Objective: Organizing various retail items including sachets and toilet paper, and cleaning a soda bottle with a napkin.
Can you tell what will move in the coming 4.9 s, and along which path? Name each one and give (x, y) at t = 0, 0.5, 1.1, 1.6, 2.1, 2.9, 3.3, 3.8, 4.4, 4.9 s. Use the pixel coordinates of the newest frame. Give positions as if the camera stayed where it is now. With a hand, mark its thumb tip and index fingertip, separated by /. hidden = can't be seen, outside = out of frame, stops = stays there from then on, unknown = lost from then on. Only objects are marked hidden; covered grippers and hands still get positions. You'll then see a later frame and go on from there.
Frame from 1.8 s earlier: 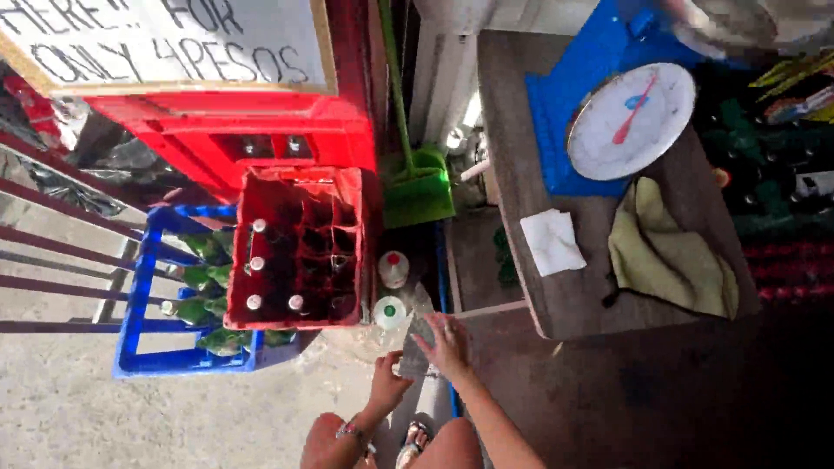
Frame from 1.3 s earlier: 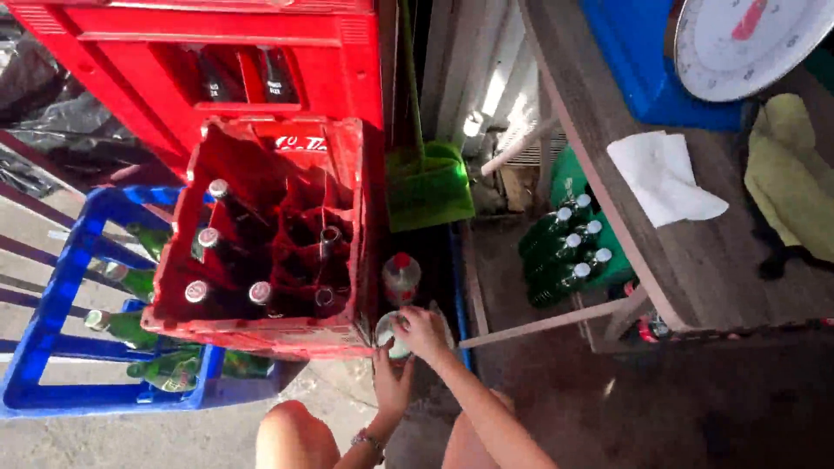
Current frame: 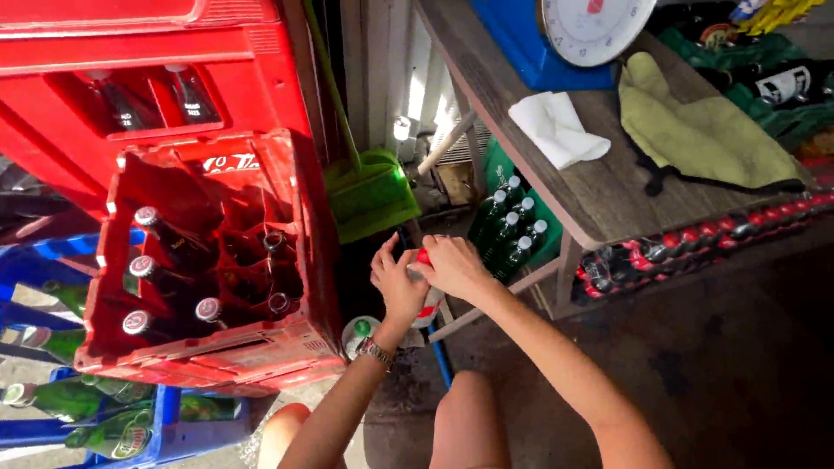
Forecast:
clear plastic Coca-Cola bottle: (422, 297) (418, 307) (430, 327) (402, 382) (428, 375) (440, 391) (428, 337) (453, 327) (419, 350) (381, 411)
red bottle cap: (424, 257) (436, 265) (448, 278) (460, 306) (477, 346) (570, 270) (648, 186) (649, 189) stops
white paper napkin: (558, 129) (558, 129) (558, 129) (558, 129) (558, 129) (558, 129) (558, 129) (538, 134) (534, 265) (449, 295)
left hand: (432, 271)/(421, 259) (452, 295)/(445, 269) (442, 320)/(463, 294) (424, 373)/(452, 359) (458, 355)/(454, 328) (476, 389)/(479, 355) (477, 301)/(470, 279) (496, 272)/(485, 250) (480, 314)/(476, 283) (433, 356)/(430, 334)
right hand: (416, 264)/(429, 257) (420, 277)/(448, 261) (445, 295)/(454, 258) (449, 391)/(447, 350) (469, 378)/(462, 337) (552, 285)/(545, 243) (630, 188)/(653, 176) (539, 148)/(562, 132) (516, 258)/(522, 241) (438, 279)/(437, 270)

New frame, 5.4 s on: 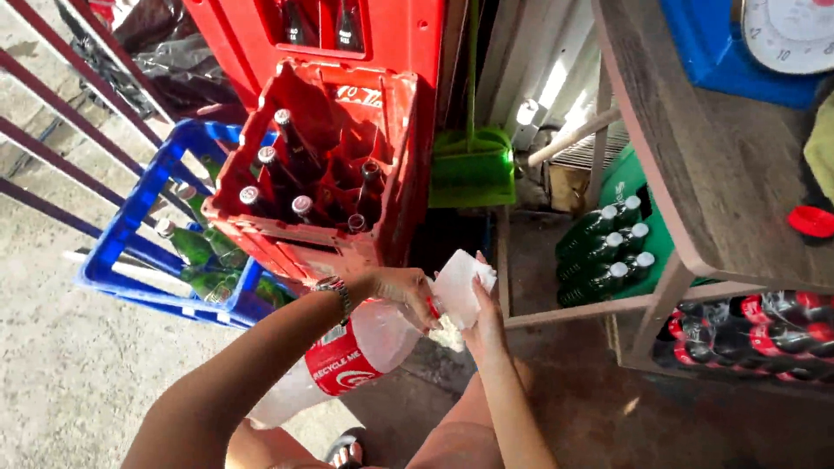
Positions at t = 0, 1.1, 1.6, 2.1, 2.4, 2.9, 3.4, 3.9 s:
clear plastic Coca-Cola bottle: (349, 353) (348, 330) (347, 326) (337, 316) (337, 314) (338, 319) (333, 321) (332, 315)
white paper napkin: (463, 287) (453, 288) (456, 292) (443, 301) (433, 307) (434, 303) (430, 303) (426, 304)
left hand: (440, 331)/(438, 323) (432, 311)/(430, 303) (432, 314)/(431, 305) (423, 312)/(423, 303) (413, 308)/(410, 299) (411, 316)/(413, 307) (407, 319)/(403, 313) (405, 309)/(402, 305)
right hand: (472, 274)/(478, 251) (500, 278)/(456, 257) (494, 264)/(445, 257) (461, 291)/(444, 265) (449, 284)/(430, 272) (438, 290)/(427, 272) (429, 296)/(427, 267) (424, 295)/(419, 270)

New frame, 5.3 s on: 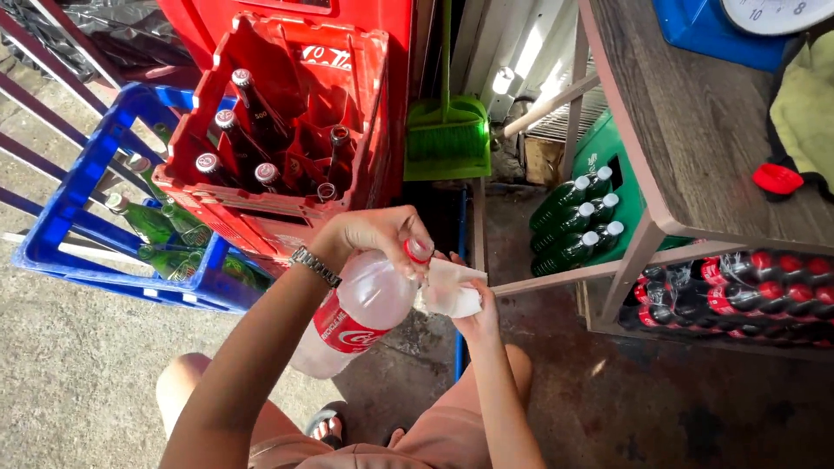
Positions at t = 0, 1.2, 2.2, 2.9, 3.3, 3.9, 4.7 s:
clear plastic Coca-Cola bottle: (352, 315) (408, 229) stops
white paper napkin: (452, 289) (491, 278) (456, 263) (451, 262) (448, 258) (497, 251) (474, 275)
left hand: (415, 285)/(433, 266) (424, 211)/(416, 202) (451, 252)/(460, 257) (449, 257)/(449, 253) (439, 247)/(446, 250) (399, 225)/(434, 210) (370, 219)/(431, 177)
right hand: (464, 283)/(453, 253) (495, 265)/(498, 244) (456, 251)/(481, 226) (456, 261)/(464, 241) (456, 262)/(473, 237) (504, 260)/(511, 233) (502, 291)/(483, 250)

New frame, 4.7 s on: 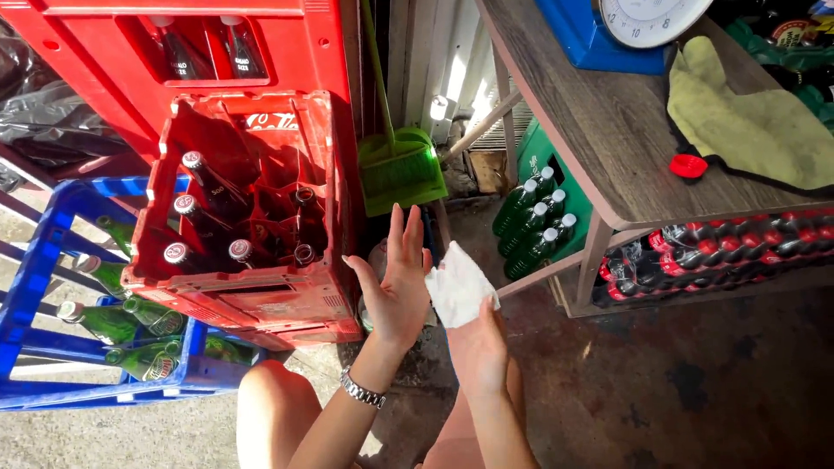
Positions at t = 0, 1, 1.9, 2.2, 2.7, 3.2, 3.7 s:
white paper napkin: (459, 287) (483, 284) (457, 266) (454, 275) (457, 282) (470, 274) (433, 279)
left hand: (351, 257)/(399, 205) (366, 247)/(427, 198) (454, 336)/(460, 272) (452, 355)/(466, 286) (435, 354)/(453, 311) (356, 274)/(400, 227) (372, 266)/(448, 241)
right hand: (488, 296)/(461, 262) (516, 299)/(483, 254) (509, 261)/(457, 237) (502, 270)/(446, 250) (502, 271)/(450, 255) (509, 278)/(478, 249) (438, 314)/(439, 266)

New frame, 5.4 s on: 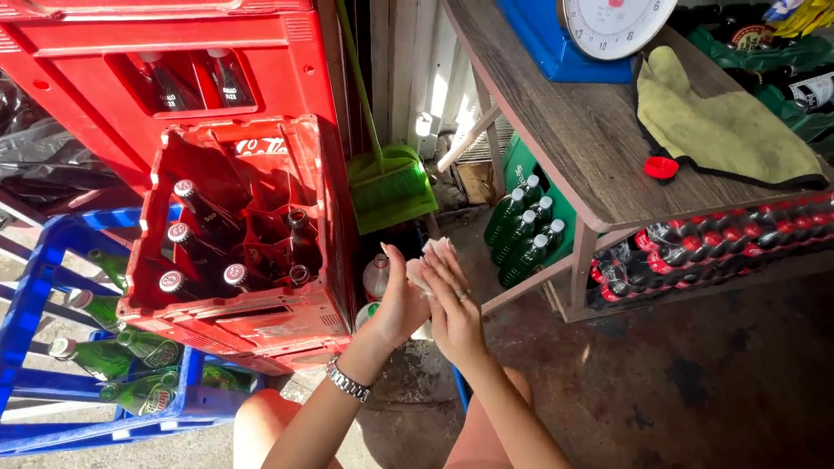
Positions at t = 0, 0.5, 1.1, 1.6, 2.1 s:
white paper napkin: (424, 268) (417, 223) (443, 188) (452, 130) hidden
left hand: (392, 241)/(457, 250) (385, 196)/(446, 207) (446, 188)/(446, 193) (394, 93)/(446, 137) unknown
right hand: (430, 285)/(420, 262) (427, 239)/(416, 217) (460, 197)/(473, 183) (456, 82)/(433, 110) unknown

